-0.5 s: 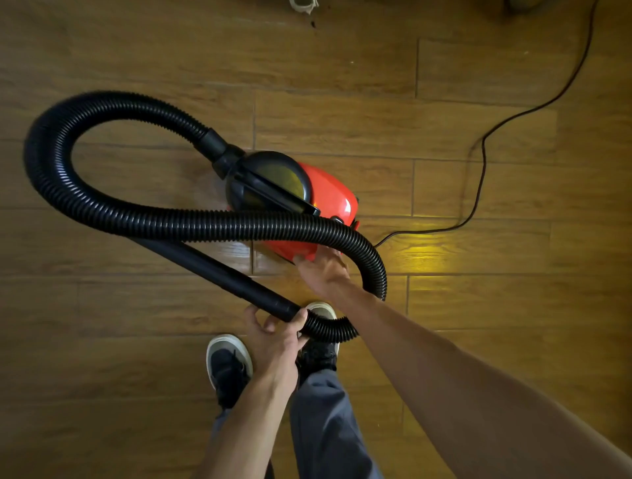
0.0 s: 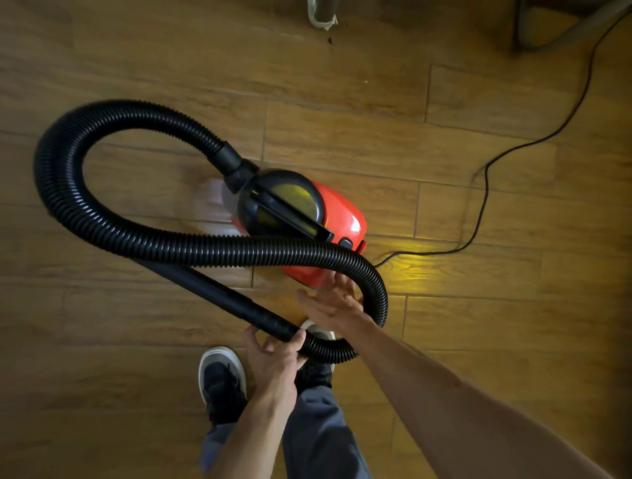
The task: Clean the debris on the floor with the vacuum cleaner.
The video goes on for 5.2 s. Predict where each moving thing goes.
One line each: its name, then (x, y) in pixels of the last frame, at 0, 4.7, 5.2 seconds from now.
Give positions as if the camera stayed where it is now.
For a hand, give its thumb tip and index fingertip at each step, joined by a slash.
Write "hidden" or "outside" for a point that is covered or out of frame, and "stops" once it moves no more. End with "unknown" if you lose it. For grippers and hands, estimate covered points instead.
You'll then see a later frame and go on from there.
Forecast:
black vacuum wand with hose: (222, 296) (310, 368) (312, 321)
left hand: (304, 331)/(269, 315) (262, 375)/(273, 390) (337, 337)/(326, 348)
right hand: (296, 287)/(327, 269) (237, 377)/(240, 387) (252, 321)/(256, 326)

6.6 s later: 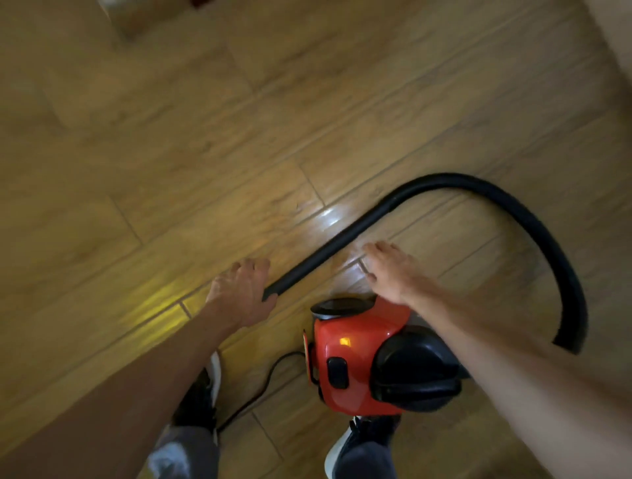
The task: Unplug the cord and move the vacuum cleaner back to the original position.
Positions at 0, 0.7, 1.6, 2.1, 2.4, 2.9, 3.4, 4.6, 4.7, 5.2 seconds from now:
black vacuum wand with hose: (291, 278) (309, 271) stops

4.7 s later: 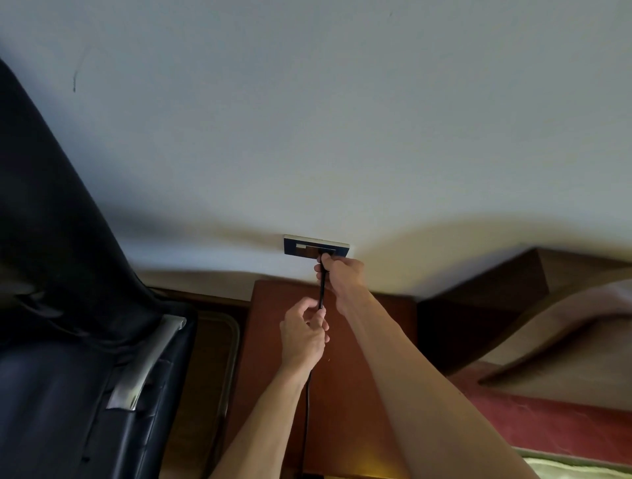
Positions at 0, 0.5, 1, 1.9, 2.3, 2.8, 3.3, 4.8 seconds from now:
black power cord with plug: (325, 260) (321, 306) outside hidden hidden hidden hidden outside
left hand: (323, 307)/(327, 305) (325, 367)/(329, 366) outside unknown
right hand: (325, 259)/(318, 261) (322, 310)/(311, 313) outside unknown

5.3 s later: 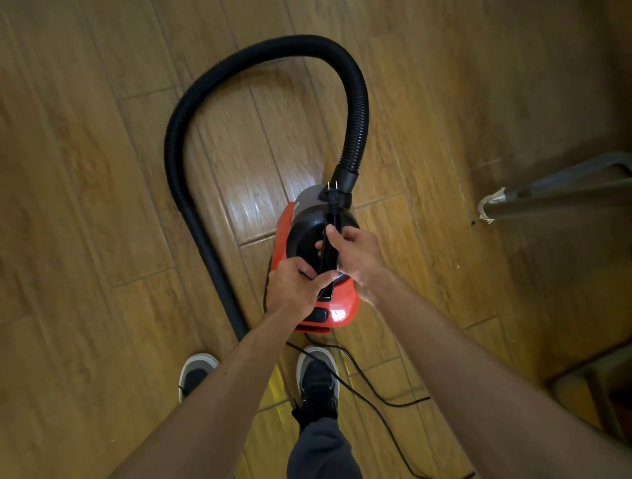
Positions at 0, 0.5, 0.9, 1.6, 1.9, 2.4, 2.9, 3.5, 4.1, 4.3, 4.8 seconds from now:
red and black canister vacuum cleaner: (316, 257) (317, 259) (320, 261) (321, 261) (325, 263) (232, 323) hidden hidden hidden hidden hidden
black vacuum wand with hose: (220, 281) (220, 281) (229, 294) (231, 295) (233, 311) (2, 408) hidden hidden hidden hidden hidden
left hand: (336, 270)/(318, 279) (314, 286)/(291, 278) (233, 289)/(211, 268) (219, 264)/(196, 249) (209, 281)/(177, 262) unknown
right hand: (327, 226)/(321, 238) (322, 232)/(338, 230) (321, 233)/(336, 233) (318, 240)/(316, 241) (322, 247)/(325, 241) unknown

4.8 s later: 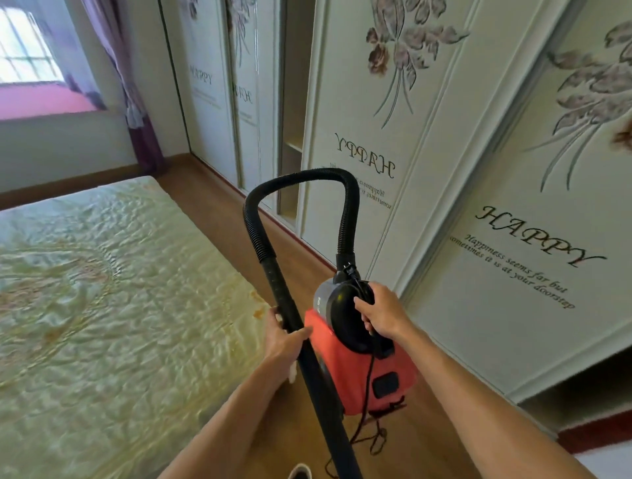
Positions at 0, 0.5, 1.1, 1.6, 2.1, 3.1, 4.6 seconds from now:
red and black canister vacuum cleaner: (357, 346) (331, 229) (309, 164) (282, 143) (241, 118) (191, 97) (177, 129)
black vacuum wand with hose: (309, 363) (304, 255) (298, 195) (269, 165) (231, 134) (183, 105) (168, 131)
black power cord with plug: (352, 274) (326, 182) (297, 129) (269, 113) (231, 92) (185, 79) (176, 122)
left hand: (311, 328)/(290, 313) (301, 229)/(283, 220) (289, 174)/(272, 169) (262, 145)/(243, 142) (225, 116)/(209, 114) (179, 95)/(168, 91) (171, 130)/(164, 128)
right hand: (355, 298)/(357, 299) (329, 198)/(332, 200) (299, 140)/(303, 141) (271, 121)/(274, 124) (232, 98)/(235, 102) (187, 86)/(189, 88) (177, 127)/(178, 126)

